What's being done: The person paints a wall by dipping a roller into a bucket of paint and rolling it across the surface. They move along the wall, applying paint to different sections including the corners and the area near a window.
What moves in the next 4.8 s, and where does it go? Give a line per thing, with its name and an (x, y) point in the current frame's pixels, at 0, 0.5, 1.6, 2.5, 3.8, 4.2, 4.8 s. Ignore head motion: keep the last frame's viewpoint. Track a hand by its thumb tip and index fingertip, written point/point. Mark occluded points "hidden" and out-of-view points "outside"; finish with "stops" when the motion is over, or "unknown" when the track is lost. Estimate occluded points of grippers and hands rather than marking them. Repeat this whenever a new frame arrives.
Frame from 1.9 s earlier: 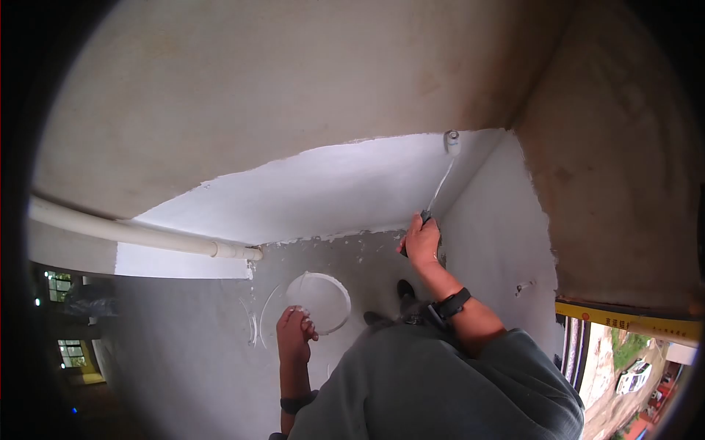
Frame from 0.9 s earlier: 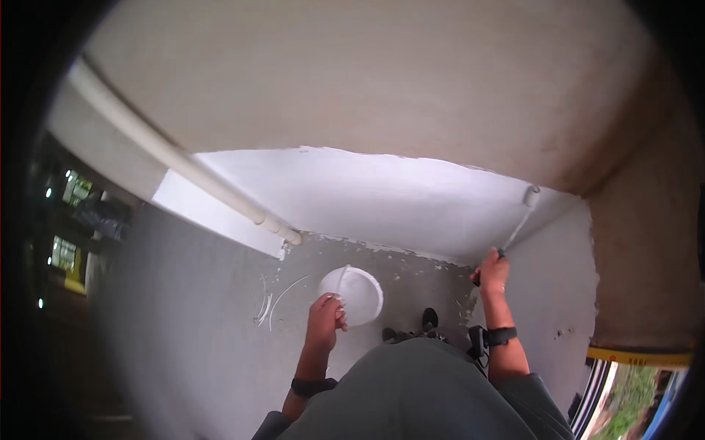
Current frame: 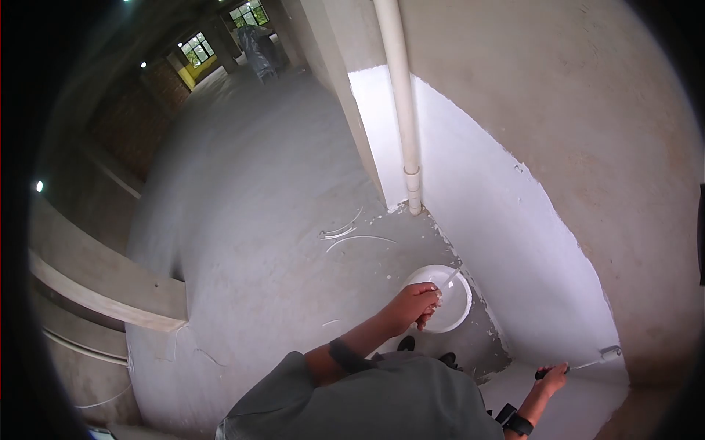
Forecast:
white paint bucket: (443, 298) (449, 303) (457, 310) (453, 309) (465, 315) (461, 315) (471, 318)
small paint roller with black handle: (586, 364) (587, 364) (589, 369) (591, 379) (585, 348) (577, 341) (582, 355)
left hand: (439, 297)/(438, 305) (441, 299)/(440, 309) (447, 303)/(443, 315) (445, 301)/(440, 313) (449, 305)/(447, 312) stops
right hand: (569, 363)/(556, 369) (571, 360)/(559, 366) (574, 365)/(564, 370) (579, 373)/(570, 375) (563, 352)/(553, 358) (558, 349)/(548, 357) (563, 357)/(552, 364)

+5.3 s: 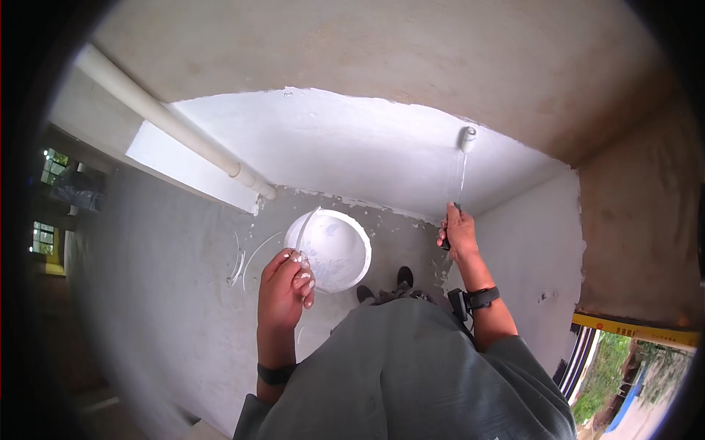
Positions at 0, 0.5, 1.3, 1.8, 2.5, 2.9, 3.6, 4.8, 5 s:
white paint bucket: (329, 250) (318, 253) (282, 260) (273, 270) (271, 280) (270, 283) (287, 302) (306, 255) (290, 275)
small paint roller with black handle: (463, 174) (428, 161) (380, 160) (399, 180) (440, 179) (429, 153) (327, 124) (453, 159) (409, 145)
left hand: (298, 256)/(302, 264) (293, 259)/(297, 267) (267, 268)/(275, 278) (267, 276)/(271, 282) (264, 281)/(267, 285) (262, 284)/(267, 288) (277, 312)/(281, 314) (299, 260)/(302, 261) (286, 281)/(289, 282)
right hand: (451, 202)/(448, 218) (419, 193)/(419, 210) (394, 192)/(405, 199) (412, 217)/(421, 222) (443, 211)/(449, 222) (437, 186)/(444, 195) (347, 146)/(359, 144) (465, 186)/(480, 192) (425, 168)/(441, 173)

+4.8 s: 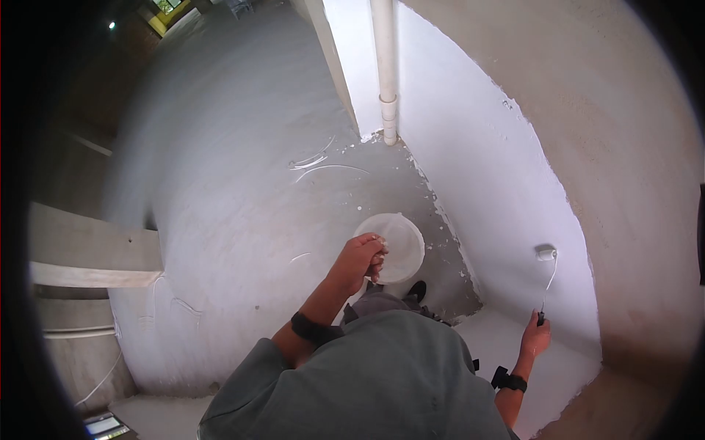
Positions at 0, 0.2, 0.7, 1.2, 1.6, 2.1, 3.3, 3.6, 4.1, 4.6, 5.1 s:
white paint bucket: (392, 247) (363, 249) (326, 269) (375, 241) (402, 251) (349, 259) (423, 246) (377, 247) (345, 268) (401, 252) (396, 257)
small paint roller with black handle: (550, 283) (536, 239) (504, 165) (544, 265) (556, 305) (526, 203) (553, 303) (539, 230) (521, 179) (543, 253) (542, 243)
left hand: (383, 245)/(384, 248) (354, 250)/(356, 253) (312, 266)/(314, 271) (369, 239)/(370, 244) (396, 244)/(395, 252) (336, 259)/(336, 265) (402, 237)/(401, 243) (363, 245)/(363, 251) (333, 267)/(335, 270) (390, 247)/(390, 250) (384, 250)/(385, 256)
right hand: (536, 311)/(538, 324) (528, 268)/(533, 282) (501, 197)/(507, 209) (534, 295)/(535, 307) (540, 332)/(540, 343) (521, 235)/(525, 250) (538, 330)/(536, 340) (533, 263)/(535, 275) (517, 214)/(520, 226) (536, 285)/(535, 297) (534, 277)/(530, 288)

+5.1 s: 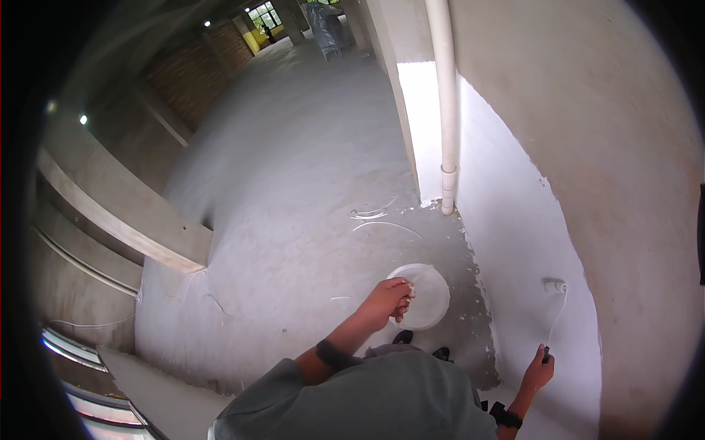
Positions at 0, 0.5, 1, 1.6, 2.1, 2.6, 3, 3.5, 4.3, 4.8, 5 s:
white paint bucket: (420, 296) (397, 305) (411, 299) (407, 280) (404, 282) (443, 292) (470, 304) (437, 287) (431, 287) (465, 310) (465, 310)
small paint roller with black handle: (559, 315) (554, 261) (557, 301) (559, 337) (549, 258) (566, 360) (564, 436) (564, 342) (564, 344) (563, 434) outside
left hand: (412, 288)/(411, 294) (390, 301)/(390, 304) (401, 292)/(400, 296) (402, 272)/(401, 275) (393, 275)/(392, 279) (429, 278)/(428, 281) (457, 287)/(457, 289) (425, 276)/(423, 279) (420, 273)/(419, 276) (455, 289)/(454, 292) (459, 290)/(457, 292)
right hand: (545, 345)/(540, 358) (544, 295)/(545, 307) (544, 332)/(542, 344) (540, 364)/(539, 376) (541, 289)/(544, 304) (550, 389)/(548, 401) outside (543, 371)/(540, 386) (546, 373)/(544, 388) outside outside

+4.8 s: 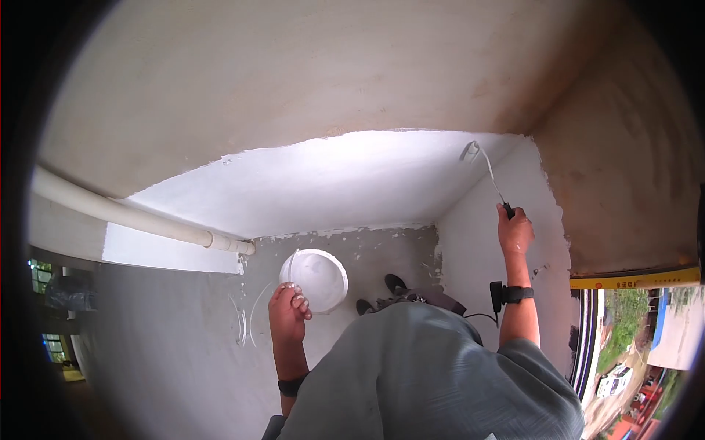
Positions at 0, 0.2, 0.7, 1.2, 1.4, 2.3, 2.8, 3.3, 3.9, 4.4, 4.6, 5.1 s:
white paint bucket: (315, 280) (316, 280) (313, 286) (306, 291) (309, 292) (289, 307) (289, 310) (314, 304) (351, 312) (372, 321) (367, 331) (369, 345)
small paint roller with black handle: (491, 174) (513, 178) (503, 177) (485, 176) (469, 177) (360, 210) (357, 221) (458, 236) (539, 267) (540, 263) (533, 243) (526, 296)
left hand: (292, 287)/(294, 289) (293, 284)/(295, 287) (288, 291)/(291, 294) (287, 296)/(289, 299) (287, 298)/(289, 301) (277, 314)/(279, 316) (275, 316)/(276, 318) (296, 304)/(298, 307) (331, 308)/(332, 313) (346, 322)/(347, 326) (342, 335)/(343, 339) (346, 343)/(348, 345)
right hand: (501, 206)/(512, 217) (512, 209)/(520, 220) (489, 207)/(489, 213) (469, 207)/(468, 210) (452, 211)/(451, 212) (393, 263)/(382, 269) (392, 262)/(378, 281) (450, 289)/(439, 291) (517, 298)/(512, 301) (520, 293)/(517, 301) (514, 269)/(511, 279) (507, 321)/(504, 330)

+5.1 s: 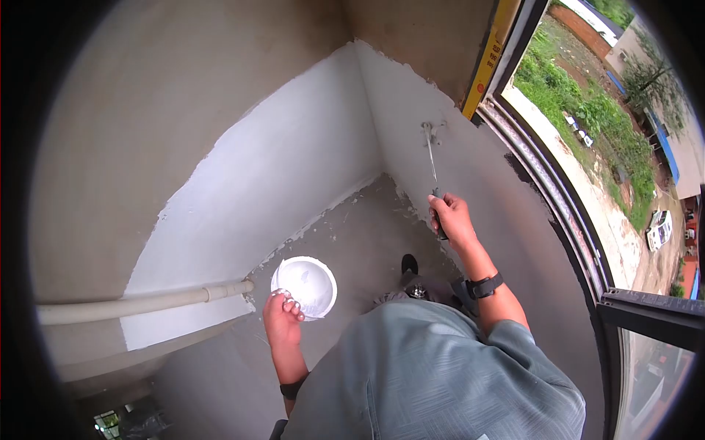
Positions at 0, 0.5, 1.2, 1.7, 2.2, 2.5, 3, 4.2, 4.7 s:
white paint bucket: (304, 288) (335, 308) (333, 326) (346, 326) (354, 330) (333, 348) (332, 369) (413, 325) (360, 341)
small paint roller with black handle: (432, 161) (517, 285) (475, 217) (493, 238) (509, 275) (458, 206) (421, 163) (554, 367) (499, 230)
left hand: (281, 294)/(284, 296) (317, 302)/(317, 304) (316, 327)/(318, 329) (329, 327)/(329, 328) (341, 329)/(342, 333) (321, 355)/(323, 357) (316, 374)/(318, 376) (397, 318)/(396, 322) (340, 342)/(342, 345)
right hand: (431, 197)/(435, 208) (507, 324)/(504, 330) (475, 254)/(476, 266) (492, 276)/(494, 287) (507, 311)/(507, 320) (461, 236)/(465, 247) (420, 182)/(426, 195) (539, 387)/(540, 395) (497, 269)/(505, 273)

